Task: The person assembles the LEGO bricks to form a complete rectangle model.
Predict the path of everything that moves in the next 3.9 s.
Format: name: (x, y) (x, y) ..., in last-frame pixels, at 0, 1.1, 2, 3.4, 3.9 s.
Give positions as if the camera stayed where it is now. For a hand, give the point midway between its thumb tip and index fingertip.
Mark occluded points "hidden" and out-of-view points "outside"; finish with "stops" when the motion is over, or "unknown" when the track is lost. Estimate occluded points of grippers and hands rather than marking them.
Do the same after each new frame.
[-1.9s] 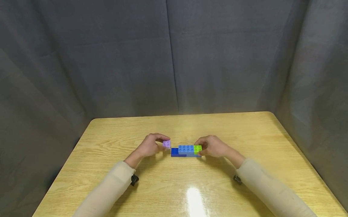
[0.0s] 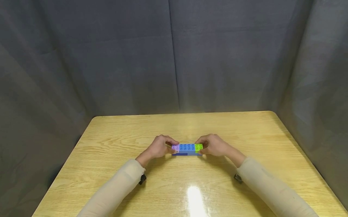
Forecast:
small light purple LEGO brick: (176, 148) (176, 148) (175, 148) (176, 142) (176, 141)

